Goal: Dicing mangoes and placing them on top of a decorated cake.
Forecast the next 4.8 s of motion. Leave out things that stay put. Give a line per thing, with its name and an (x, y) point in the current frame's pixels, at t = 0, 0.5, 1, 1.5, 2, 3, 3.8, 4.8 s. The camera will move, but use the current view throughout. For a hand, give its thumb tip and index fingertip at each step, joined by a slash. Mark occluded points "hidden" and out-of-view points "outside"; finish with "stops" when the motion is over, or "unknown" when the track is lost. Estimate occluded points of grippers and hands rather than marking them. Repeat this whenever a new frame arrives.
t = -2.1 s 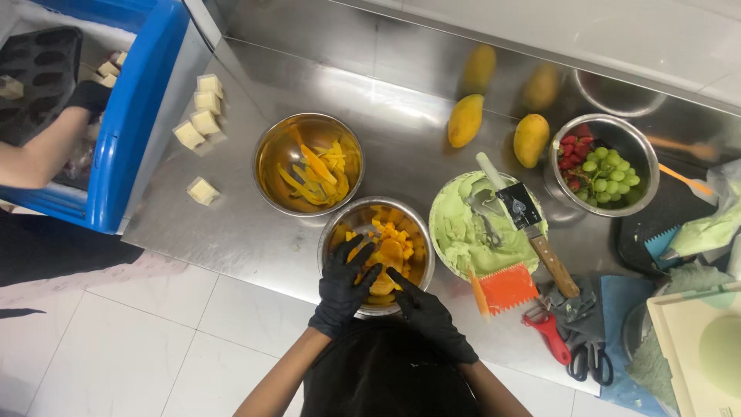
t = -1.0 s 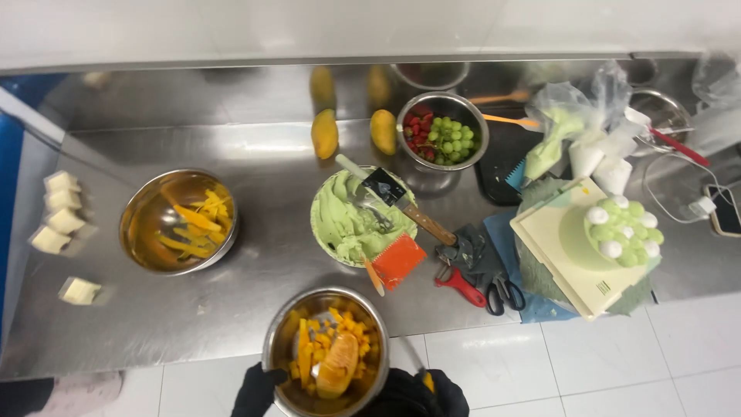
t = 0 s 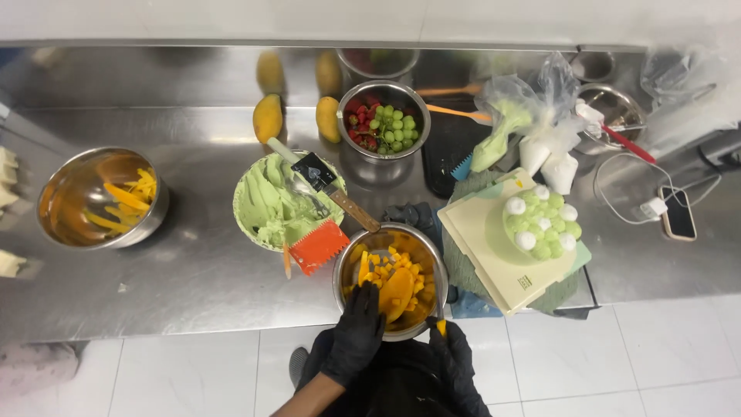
yellow-handled knife: (440, 317) (435, 313) (425, 317) (427, 300) (420, 293) (410, 281) (402, 283) (411, 291)
bunch of mango strips: (365, 270) (375, 277) (386, 285) (387, 297) (402, 314) (388, 301) (396, 303) (393, 295)
left hand: (380, 312)/(363, 279) (383, 280)/(382, 261) (390, 275)/(396, 270) (400, 279)/(411, 275) (414, 295)/(423, 295) (393, 282)/(408, 280) (400, 289)/(411, 283) (396, 282)/(408, 266)
right hand: (436, 330)/(433, 317) (431, 336)/(427, 327) (429, 334)/(421, 326) (452, 333)/(445, 315) (440, 317)/(434, 305) (428, 305)/(424, 295) (422, 306)/(420, 297) (426, 312)/(427, 299)

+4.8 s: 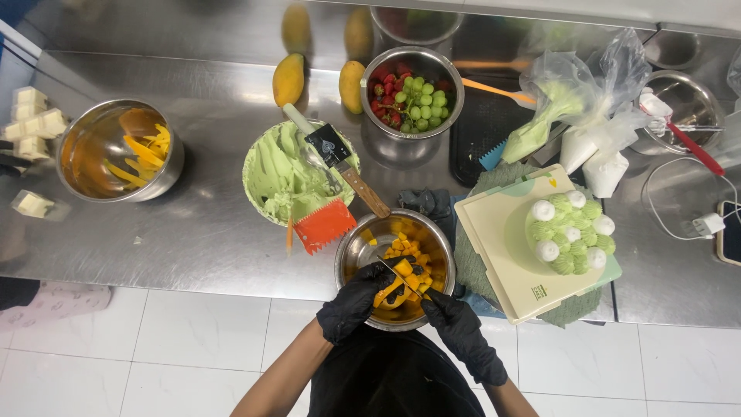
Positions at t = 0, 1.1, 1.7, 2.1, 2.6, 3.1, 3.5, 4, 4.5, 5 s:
yellow-handled knife: (410, 285) (420, 291) (424, 281) (421, 285) (416, 290) (413, 271) (411, 277) (421, 299) (408, 292) (404, 303)
bunch of mango strips: (391, 287) (386, 288) (389, 285) (394, 291) (392, 298) (382, 299) hidden hidden hidden hidden
mango slice: hidden hidden hidden hidden hidden hidden hidden (393, 284) (406, 300) (382, 303)
left hand: (394, 275)/(407, 259) (391, 274)/(405, 264) (395, 271)/(404, 263) (400, 271)/(408, 265) (398, 278)/(406, 271) (391, 282)/(395, 263) (399, 276)/(387, 245) (394, 276)/(406, 267) (408, 296)/(418, 284) (387, 285)/(405, 283)
right hand: (424, 306)/(426, 294) (437, 298)/(424, 285) (439, 296)/(426, 285) (427, 306)/(425, 277) (418, 300)/(422, 268) (419, 294)/(412, 273) (421, 298)/(415, 275) (434, 316)/(429, 286) (429, 314)/(427, 281) (439, 310)/(425, 299)

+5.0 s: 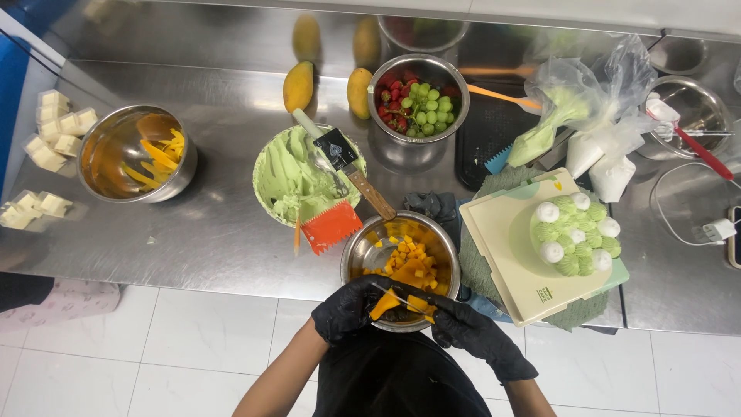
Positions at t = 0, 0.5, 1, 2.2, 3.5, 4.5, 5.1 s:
yellow-handled knife: (409, 305) (414, 291) (403, 283) (412, 277) (414, 292) (408, 288) (395, 278)
left hand: (390, 286)/(409, 285) (391, 274)/(405, 272) (395, 281)/(407, 280) (392, 284)/(394, 251) (399, 304)/(409, 274) (389, 277)/(400, 272) (387, 280)/(402, 283)
right hand: (443, 312)/(430, 301) (434, 315)/(433, 281) (423, 306)/(424, 273) (429, 294)/(420, 277) (432, 306)/(423, 283) (424, 311)/(426, 280) (412, 307)/(412, 274)

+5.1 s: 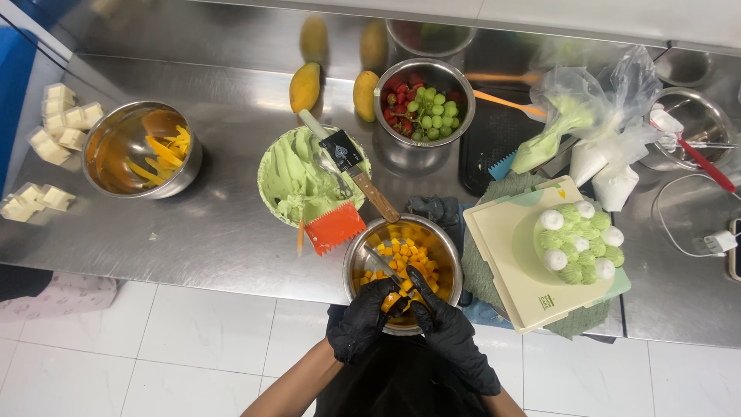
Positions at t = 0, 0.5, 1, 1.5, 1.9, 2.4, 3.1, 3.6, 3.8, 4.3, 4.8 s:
yellow-handled knife: (398, 280) (414, 272) (417, 282) (408, 288) (407, 283) (413, 286) (438, 277) (441, 290) stops
peeled mango: (408, 295) (408, 295) (408, 295) (408, 295) (408, 295) (408, 295) (408, 295) (408, 295) (408, 295) (421, 295) (422, 285)
left hand: (390, 282)/(404, 285) (396, 291)/(394, 261) (391, 278)/(396, 255) (403, 286)/(410, 266) (409, 289)/(416, 272) (410, 296)/(415, 293) (406, 287)/(402, 276) (397, 272)/(398, 267) (410, 290)/(406, 271) (420, 284)/(425, 264) (414, 302)/(407, 274)
right hand: (414, 310)/(415, 277) (425, 295)/(418, 275) (428, 303)/(423, 279) (427, 313)/(426, 285) (421, 309)/(420, 285) (425, 308)/(424, 278) (446, 294)/(437, 280) (447, 301)/(439, 290) stops

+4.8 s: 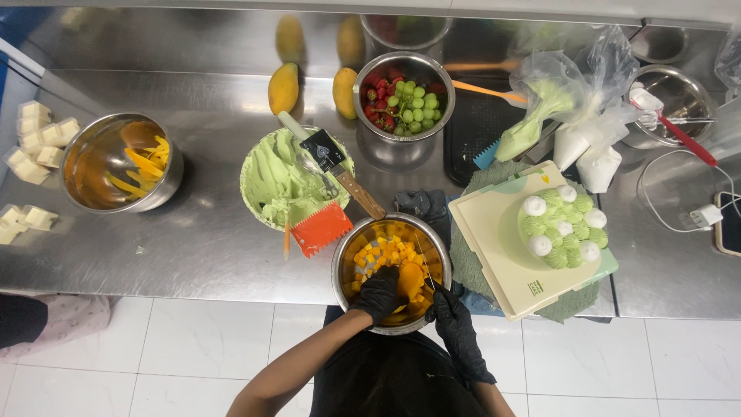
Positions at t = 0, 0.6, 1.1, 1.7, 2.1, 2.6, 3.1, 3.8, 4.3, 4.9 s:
yellow-handled knife: (432, 284) (440, 305) (422, 316) (415, 313) (409, 308) (393, 273) (384, 261) (388, 243) (393, 293) (410, 305)
peeled mango: (409, 281) (398, 269) (385, 259) (388, 277) (384, 286) (388, 300) (372, 296) (345, 282) (342, 245) (354, 249)
left hand: (407, 298)/(399, 269) (400, 251)/(408, 246) (371, 228)/(379, 223) (378, 240)/(388, 237) (379, 243)/(392, 243) (374, 246)/(387, 244) (353, 239)/(366, 238) (344, 231)/(357, 229) (333, 214)/(346, 209) (339, 216)/(356, 211)
right hand: (437, 296)/(432, 287) (446, 309)/(432, 303) (440, 347)/(437, 329) (431, 341)/(432, 316) (426, 334)/(429, 313) (417, 310)/(419, 287) (412, 288)/(411, 263) (403, 268)/(399, 236) (407, 321)/(405, 300) (429, 329)/(424, 316)

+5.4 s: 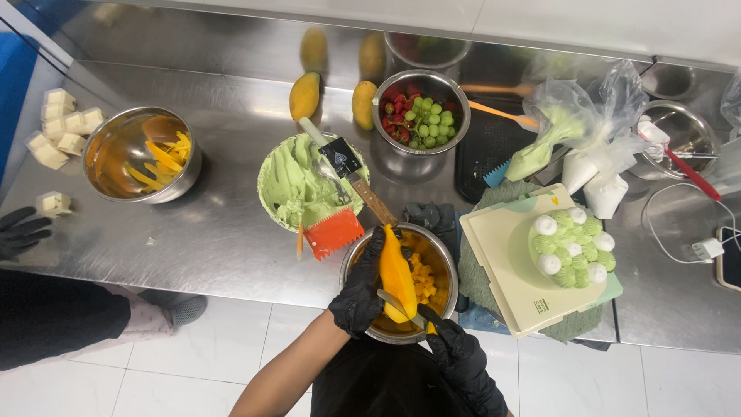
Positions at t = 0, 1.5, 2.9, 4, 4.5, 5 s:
yellow-handled knife: (415, 317) (415, 275) (431, 295) (412, 311) hidden hidden
peeled mango: (396, 275) (403, 301) (385, 263) (391, 254) (401, 270) (414, 277)
left hand: (379, 234)/(397, 240) (399, 285)/(410, 261) (383, 251)/(390, 241) (371, 225)/(394, 235) (385, 239)/(408, 251) (395, 228)/(415, 231)
right hand: (430, 335)/(430, 313) (434, 307)/(437, 281) (437, 323)/(430, 307) (422, 328)/(422, 305) (418, 321)/(422, 303) (436, 327)/(435, 307)

